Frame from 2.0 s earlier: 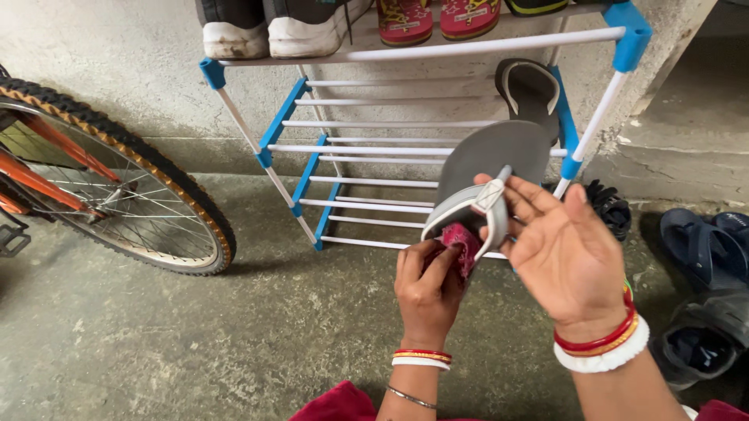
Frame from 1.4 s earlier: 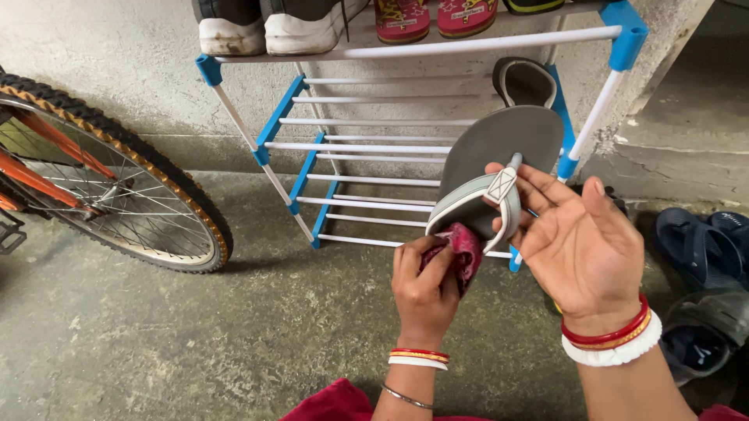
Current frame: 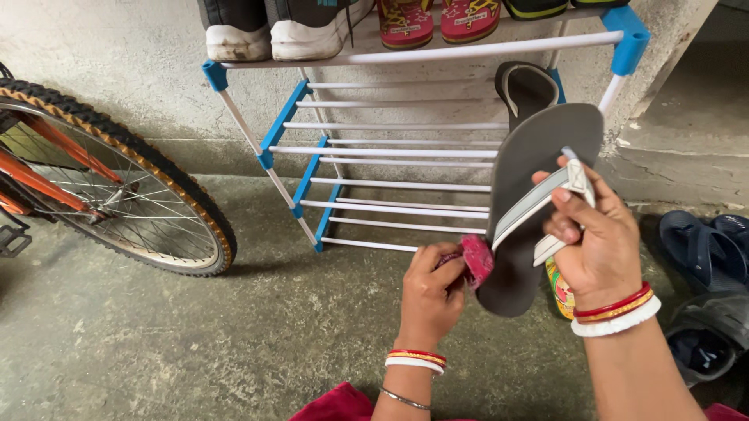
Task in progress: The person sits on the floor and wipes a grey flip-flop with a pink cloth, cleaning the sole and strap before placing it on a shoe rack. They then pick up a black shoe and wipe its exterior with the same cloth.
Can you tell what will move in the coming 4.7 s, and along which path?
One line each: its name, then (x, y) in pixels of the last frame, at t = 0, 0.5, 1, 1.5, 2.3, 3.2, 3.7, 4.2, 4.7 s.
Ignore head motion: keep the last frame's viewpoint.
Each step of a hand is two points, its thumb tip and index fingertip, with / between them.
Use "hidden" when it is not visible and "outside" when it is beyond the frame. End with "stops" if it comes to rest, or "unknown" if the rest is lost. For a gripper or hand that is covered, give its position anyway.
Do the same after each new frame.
grey flip-flop with white strap: (536, 205) (530, 212) (558, 194) (487, 226) (472, 236) (447, 253) (423, 257) (409, 253) (398, 249)
pink cloth: (474, 260) (487, 263) (476, 296) (459, 255) (462, 253) (461, 248) (459, 259) (504, 230) (426, 254)
left hand: (459, 277)/(467, 263) (460, 274)/(477, 256) (454, 294)/(480, 279) (439, 268)/(447, 249) (439, 265)/(448, 246) (438, 249)/(449, 240) (415, 247)/(406, 269) (387, 240)/(399, 246) (361, 238)/(371, 237)
right hand: (561, 195)/(567, 163) (551, 195)/(562, 175) (579, 184)/(602, 158) (496, 221)/(496, 186) (494, 213)/(475, 201) (437, 271)/(448, 229) (442, 264)/(435, 247) (476, 235)/(482, 197) (454, 257)/(438, 244)

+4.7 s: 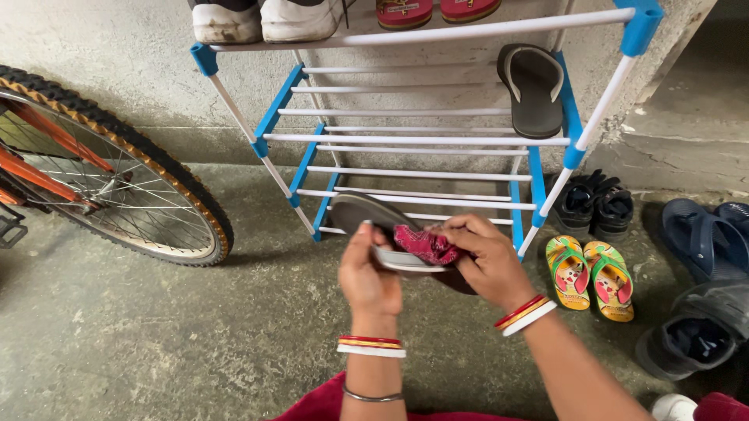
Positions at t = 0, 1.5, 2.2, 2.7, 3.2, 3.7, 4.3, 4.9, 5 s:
grey flip-flop with white strap: (398, 240) (408, 242) (393, 236) (405, 244) (399, 255) (430, 279) (422, 263) (464, 138) (465, 138)
pink cloth: (426, 244) (424, 236) (454, 254) (447, 238) (459, 307) (483, 351) (480, 336) stops
left hand: (360, 228)/(370, 227) (391, 225)/(418, 223) (336, 220)/(374, 209) (366, 223)/(398, 215) (377, 231)/(390, 220) (424, 252)/(434, 252) (411, 238)/(423, 233) (460, 168)/(438, 158) (459, 163)/(438, 151)
right hand: (455, 247)/(439, 234) (452, 247)/(421, 223) (484, 252)/(465, 241) (452, 247)/(455, 228) (465, 307)/(462, 300) (481, 341)/(467, 331) (449, 273)/(457, 266) (490, 133)/(499, 144) (494, 133)/(501, 143)

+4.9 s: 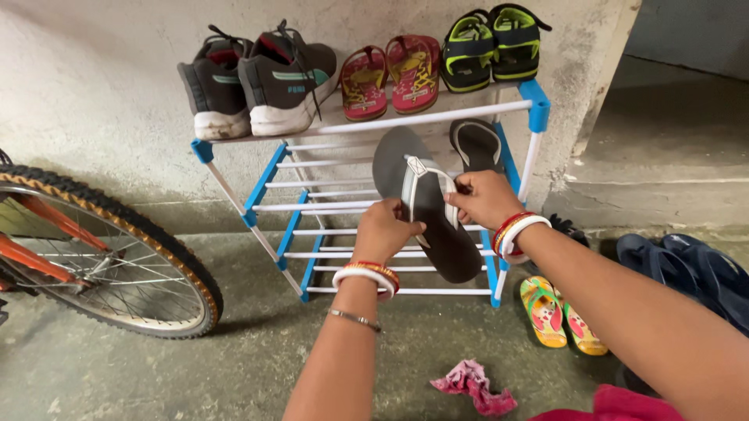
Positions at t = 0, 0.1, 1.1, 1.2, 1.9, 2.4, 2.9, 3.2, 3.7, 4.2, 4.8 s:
grey flip-flop with white strap: (426, 203) (428, 203) (436, 176) (436, 178) (431, 176) (443, 178) (443, 166) stops
grey flip-flop with white strap: (477, 147) (477, 147) (481, 170) (482, 171) (482, 176) (484, 173) (481, 154) (474, 173) stops
black velcro shoe: (715, 390) (715, 390) (715, 390) (715, 390) (715, 390) (715, 390) (715, 390) (715, 390) (715, 390) (716, 395) (723, 409)
black velcro shoe: (632, 380) (632, 380) (632, 380) (632, 380) (632, 380) (632, 380) (632, 380) (632, 380) (632, 380) (662, 347) (657, 350)
left hand: (424, 230)/(405, 222) (423, 225)/(405, 215) (414, 165)/(417, 153) (413, 166)/(417, 156) (410, 165)/(414, 156) (419, 168)/(420, 159) (439, 158)/(422, 133) (464, 180)/(462, 138) (608, 236)/(612, 191) (633, 380)/(635, 344) (625, 387)/(630, 384)
right hand: (447, 198)/(456, 206) (451, 198)/(458, 205) (466, 146)/(471, 145) (476, 147)/(485, 140) (502, 161)/(499, 152) (504, 159)/(498, 147) (462, 162)/(468, 127) (482, 214)/(467, 176) (668, 248)/(676, 199) (708, 413)/(721, 395) outside

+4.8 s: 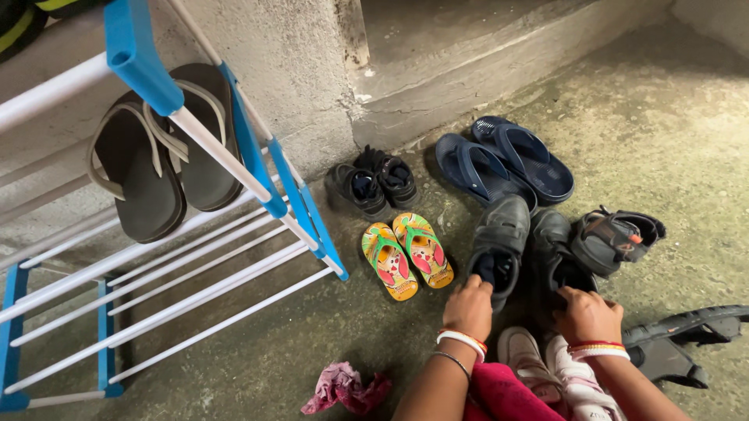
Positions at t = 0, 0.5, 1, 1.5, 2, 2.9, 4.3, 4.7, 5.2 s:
pink cloth: (346, 389) (346, 389) (346, 389) (346, 389) (346, 389) hidden (317, 415) (200, 409) (209, 393)
black velcro shoe: (558, 267) (515, 289) (377, 355) (259, 399) (247, 389) (224, 414) (253, 396) (240, 394) outside
black velcro shoe: (497, 248) (439, 278) outside outside outside outside stops
left hand: (483, 297)/(486, 292) (446, 308)/(445, 295) (297, 416)/(291, 390) outside outside (245, 420)/(259, 408) (251, 401)/(251, 402) outside/(227, 411) outside
right hand: (555, 313)/(559, 289) (519, 309)/(525, 279) (378, 362)/(360, 330) outside/(258, 411) outside outside/(240, 418) (327, 390)/(326, 387) (258, 371)/(233, 364) (229, 340)/(235, 336)

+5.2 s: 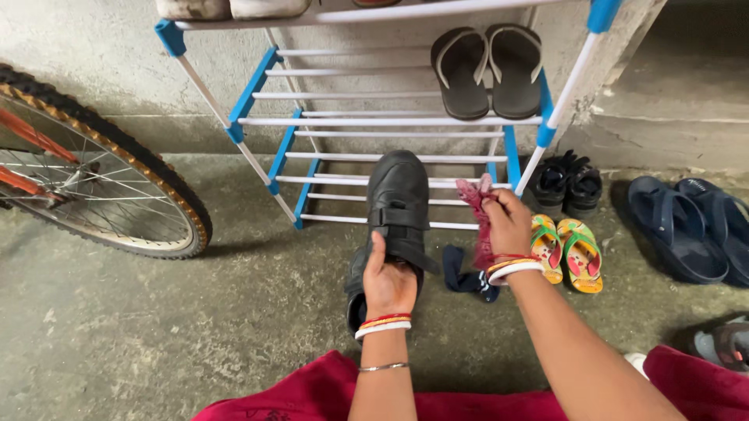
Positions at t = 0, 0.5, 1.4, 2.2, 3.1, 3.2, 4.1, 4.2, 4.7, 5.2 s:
pink cloth: (480, 216) (465, 259) (467, 244) (501, 200) (450, 197) (457, 193) (486, 171) (439, 213) (523, 161) (533, 155)
black velcro shoe: (398, 216) (400, 209) (399, 215) (411, 212) (412, 240) (408, 239) (407, 235) (403, 246) (415, 225) (424, 219)
left hand: (370, 234)/(394, 216) (369, 234)/(401, 208) (380, 230)/(394, 211) (404, 238)/(406, 212) (455, 256)/(450, 232) (455, 256)/(447, 230) (449, 259)/(449, 231) (451, 261)/(452, 232) (446, 250)/(442, 228) (446, 244)/(441, 223)
right hand: (485, 200)/(483, 202) (436, 236)/(424, 227) (442, 236)/(445, 240) (517, 210)/(498, 186) (479, 215)/(446, 198) (494, 206)/(464, 187) (511, 191)/(488, 166) (475, 208)/(445, 197) (543, 183)/(523, 146) (542, 170)/(529, 145)

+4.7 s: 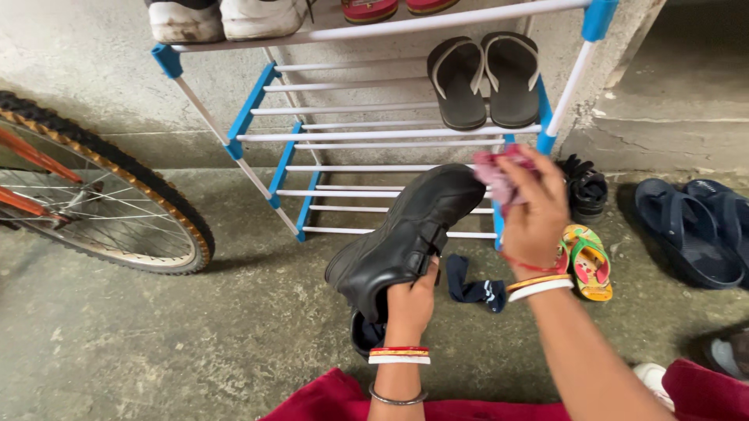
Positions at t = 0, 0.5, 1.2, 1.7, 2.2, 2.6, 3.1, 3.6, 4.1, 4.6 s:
pink cloth: (501, 175) (512, 170) (486, 178) (492, 177) (451, 203) (480, 181) (453, 222) (484, 169) (453, 209) (415, 215)
black velcro shoe: (406, 237) (415, 232) (435, 241) (425, 235) (408, 229) (407, 229) (381, 215) (434, 233) (384, 225) (387, 231)
left hand: (436, 260)/(432, 240) (435, 255)/(431, 235) (436, 257)/(439, 247) (429, 255)/(431, 244) (410, 253)/(408, 233) (394, 254)/(399, 230) (366, 252)/(369, 222) (421, 261)/(424, 242) (365, 254)/(373, 224) (358, 256)/(370, 228)
right hand: (521, 196)/(500, 162) (522, 184)/(508, 161) (503, 195)/(481, 170) (506, 193)/(485, 171) (470, 221)/(444, 209) (509, 197)/(481, 172) (474, 229)/(454, 220) (475, 184)/(482, 173) (456, 222)/(453, 213) (426, 242)/(414, 232)

